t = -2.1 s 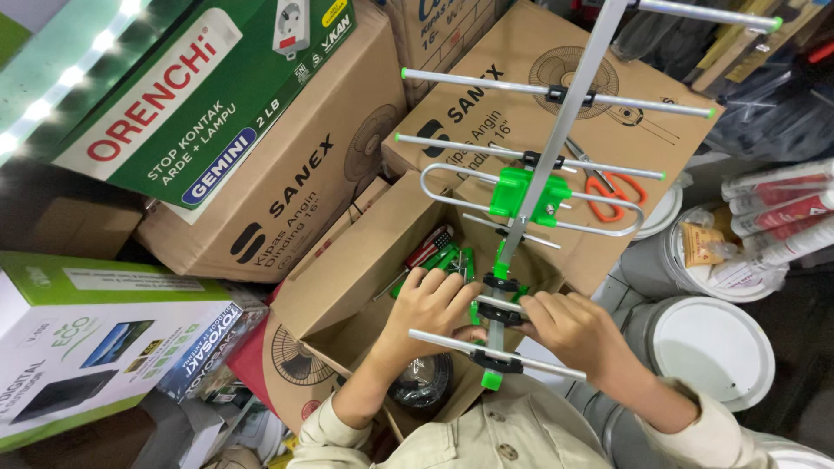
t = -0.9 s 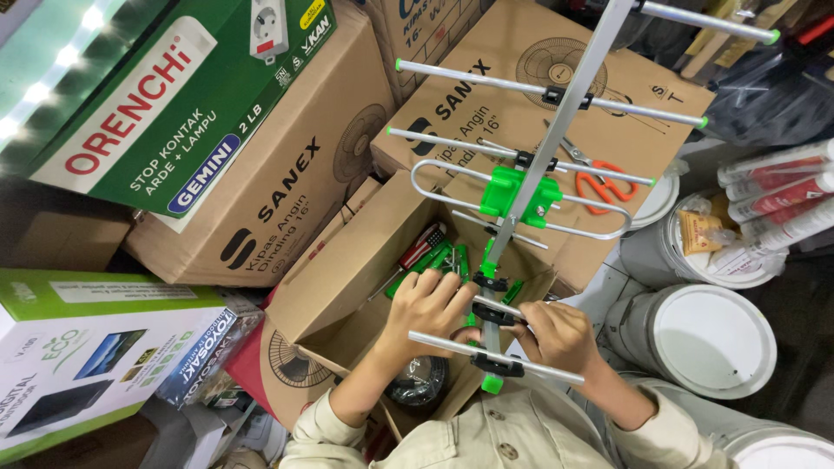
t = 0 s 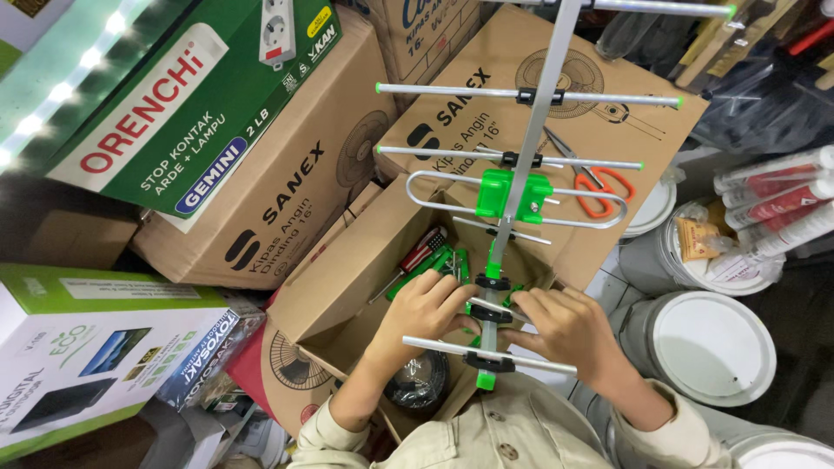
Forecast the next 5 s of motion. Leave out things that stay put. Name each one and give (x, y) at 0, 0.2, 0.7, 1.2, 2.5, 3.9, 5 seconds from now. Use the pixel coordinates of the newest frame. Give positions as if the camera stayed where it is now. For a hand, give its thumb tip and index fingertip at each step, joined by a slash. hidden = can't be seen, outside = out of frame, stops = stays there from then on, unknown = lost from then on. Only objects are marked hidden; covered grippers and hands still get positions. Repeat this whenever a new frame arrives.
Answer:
short aluminium rod: (490, 306) (489, 305) (499, 310) (507, 316) (496, 304) (491, 301) (484, 299)
left hand: (474, 328)/(473, 288) (475, 326)/(475, 289) (489, 322)/(479, 294) (500, 326)/(471, 315) (501, 351)/(519, 337) (488, 337)/(500, 330) (489, 339)/(492, 329)
right hand: (507, 335)/(520, 299) (517, 347)/(509, 300) (503, 335)/(517, 309) (513, 334)/(530, 314) (532, 326)/(535, 308) (529, 325)/(527, 327) (528, 328)/(535, 308)

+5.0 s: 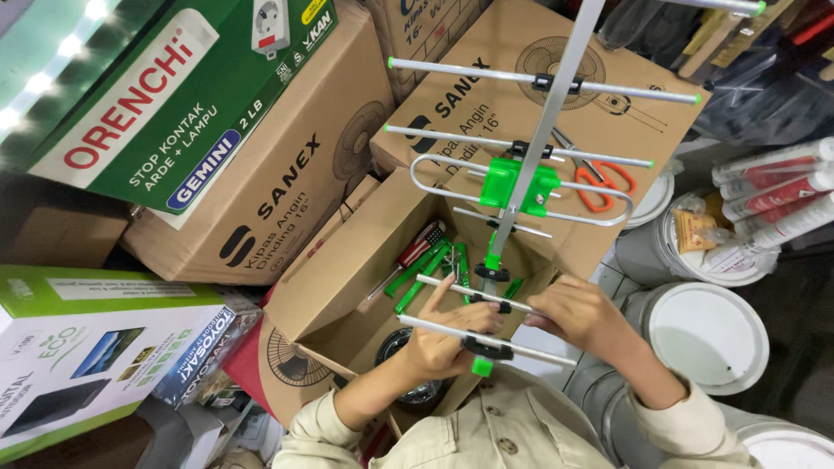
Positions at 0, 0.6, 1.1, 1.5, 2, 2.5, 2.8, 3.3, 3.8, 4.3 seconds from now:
short aluminium rod: (483, 296) (466, 280) (471, 287) (476, 292) (475, 291) (472, 288) (473, 296) (487, 302) stops
short aluminium rod: hidden hidden hidden hidden hidden (538, 311) (574, 265) (485, 265) stops
left hand: (488, 336)/(492, 327) (459, 319)/(469, 301) (473, 335)/(475, 322) (478, 339)/(478, 324) (480, 335)/(479, 325) (471, 334)/(475, 319) (479, 342)/(480, 324) (488, 344)/(487, 332) (483, 334)/(487, 313) (440, 324)/(432, 273)
right hand: (527, 324)/(535, 304) (488, 304)/(480, 299) (454, 333)/(444, 328) (460, 336)/(450, 330) (453, 338)/(442, 330) (571, 321)/(556, 304) (610, 293)/(607, 279) (517, 282)/(509, 265) (508, 295)/(501, 260) (502, 283)/(505, 262)

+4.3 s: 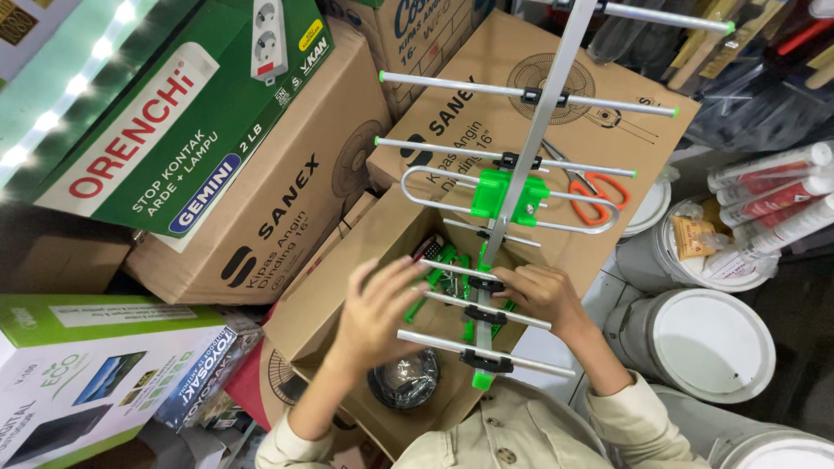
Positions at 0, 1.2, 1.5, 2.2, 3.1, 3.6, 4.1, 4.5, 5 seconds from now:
short aluminium rod: (483, 309) (486, 316) (483, 313) (492, 319) (484, 329) (490, 317) (490, 317) (480, 316) (476, 316)
short aluminium rod: (480, 274) (488, 278) (487, 277) (494, 279) (487, 280) (494, 274) (488, 268) (496, 259) (543, 259)
left hand: (435, 335)/(423, 285) (473, 292)/(455, 271) (472, 293)/(455, 271) (478, 289)/(452, 276) (472, 295)/(451, 277) (473, 317)/(484, 269) (479, 305)/(477, 299) (468, 300)/(476, 292) (469, 303)/(475, 289)
right hand: (497, 292)/(498, 271) (499, 300)/(511, 280) (503, 297)/(514, 277) (493, 292)/(514, 279) (491, 299)/(511, 285) (500, 300)/(512, 281) (497, 298)/(503, 274) (502, 297)/(513, 272) (493, 296)/(521, 292)

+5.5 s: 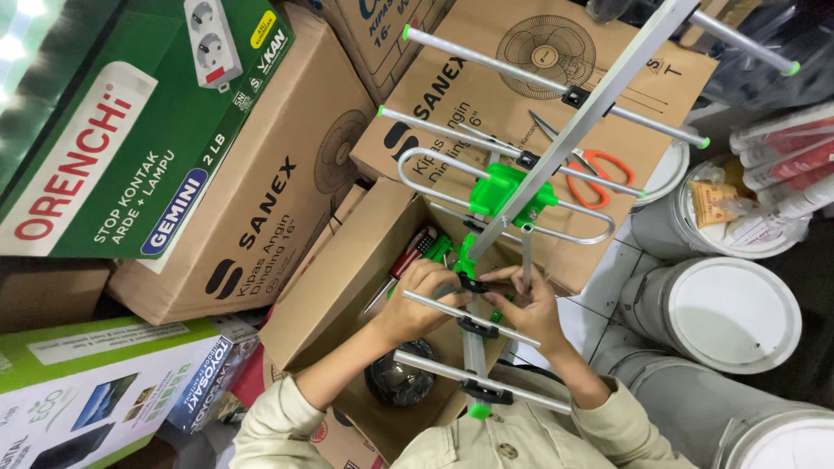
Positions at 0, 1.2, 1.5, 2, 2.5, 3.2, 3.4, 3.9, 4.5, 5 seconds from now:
silver TV antenna with green fittings: (512, 197) (481, 191) (472, 190) (487, 192) (487, 193) (488, 199) stops
short aluminium rod: (472, 319) (416, 293) (404, 288) (431, 305) (436, 304) (452, 322) stops
short aluminium rod: (526, 261) (491, 307) (482, 319) stops
stars-and-stripes screwdriver: (409, 257) hidden hidden hidden (482, 280) (555, 247) (541, 234) (543, 223) (540, 217) (533, 226)
left hand: (462, 303)/(464, 295) (427, 309)/(416, 289) (414, 304)/(409, 281) (417, 310)/(426, 288) (424, 318)/(429, 291) (441, 321)/(442, 299) (441, 320)/(443, 299) (441, 319)/(441, 299) (441, 321)/(441, 300) (447, 328)/(437, 300)
right hand: (488, 294)/(515, 287) (495, 312)/(492, 308) (477, 281)/(466, 269) (447, 287)/(427, 249) (519, 292)/(511, 263) (659, 238)/(615, 207) (636, 219)/(596, 197) (636, 196)/(591, 187) (627, 182)/(579, 172) (630, 185)/(573, 182)

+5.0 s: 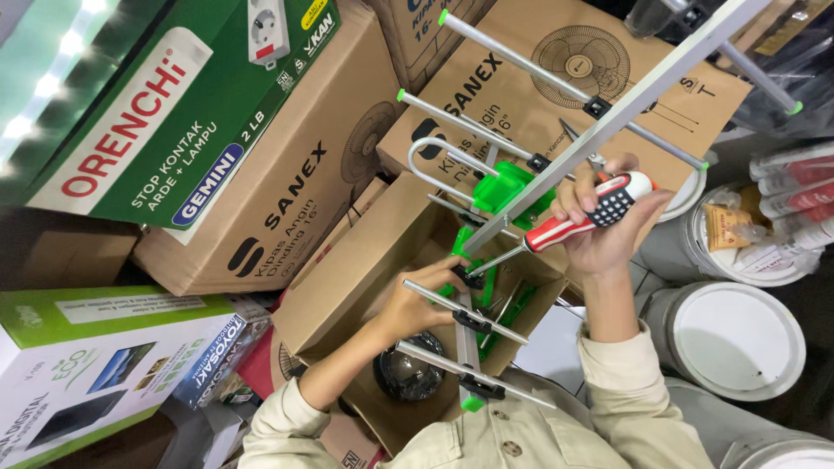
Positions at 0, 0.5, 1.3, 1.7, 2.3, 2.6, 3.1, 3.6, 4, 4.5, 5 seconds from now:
stars-and-stripes screwdriver: (575, 219) (562, 212) (575, 212) (571, 211) (571, 211) (566, 216) (543, 207) (546, 198) (541, 197) (552, 198) (572, 212)
right hand: (668, 188)/(609, 181) (638, 188)/(597, 163) (666, 185)/(615, 172) (661, 182)/(612, 171) (661, 175)/(610, 168) (640, 196)/(606, 173) (600, 174)/(580, 151) (575, 166)/(584, 135) (599, 153)/(583, 135) (607, 178)/(601, 145) (641, 197)/(629, 169)

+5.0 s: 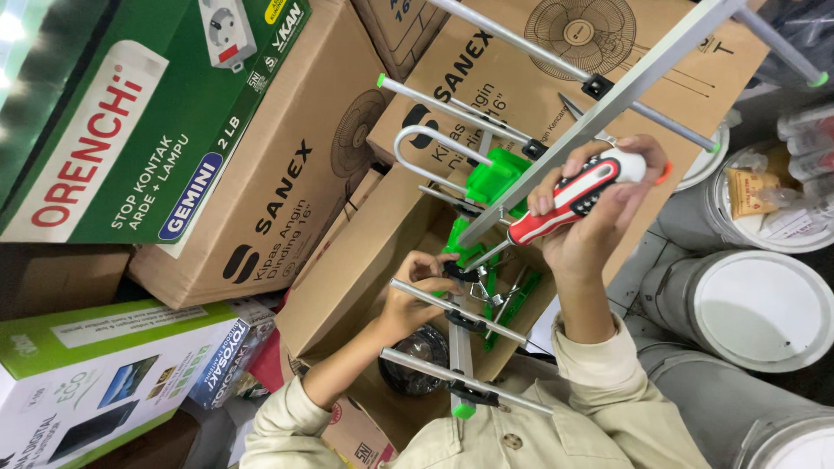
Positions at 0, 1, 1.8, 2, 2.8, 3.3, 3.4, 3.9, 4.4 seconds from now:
silver TV antenna with green fittings: (506, 184) (504, 185) (503, 184) (503, 184) (503, 205) (496, 213) (495, 210) (503, 200) (486, 198)
short aluminium rod: (459, 310) (457, 314) (452, 309) (451, 312) (474, 341) (475, 335) (476, 331) (489, 329) (486, 328)
stars-and-stripes screwdriver: (562, 205) (564, 198) (550, 194) (551, 197) (558, 231) (535, 253) (535, 251) (539, 244) (552, 252)
left hand: (454, 304)/(456, 291) (454, 305)/(454, 292) (443, 299)/(452, 291) (448, 299)/(453, 291) (457, 327)/(463, 315) (461, 242)/(424, 198) (486, 237)/(467, 191) (496, 226)/(503, 236) (478, 226)/(495, 237)
right hand: (634, 187)/(624, 154) (638, 173)/(621, 150) (583, 146)/(602, 134) (593, 164)/(608, 149) (632, 225)/(607, 180) (584, 263)/(571, 207) (588, 264)/(577, 207) (595, 241)/(571, 195) (627, 257)/(605, 204)

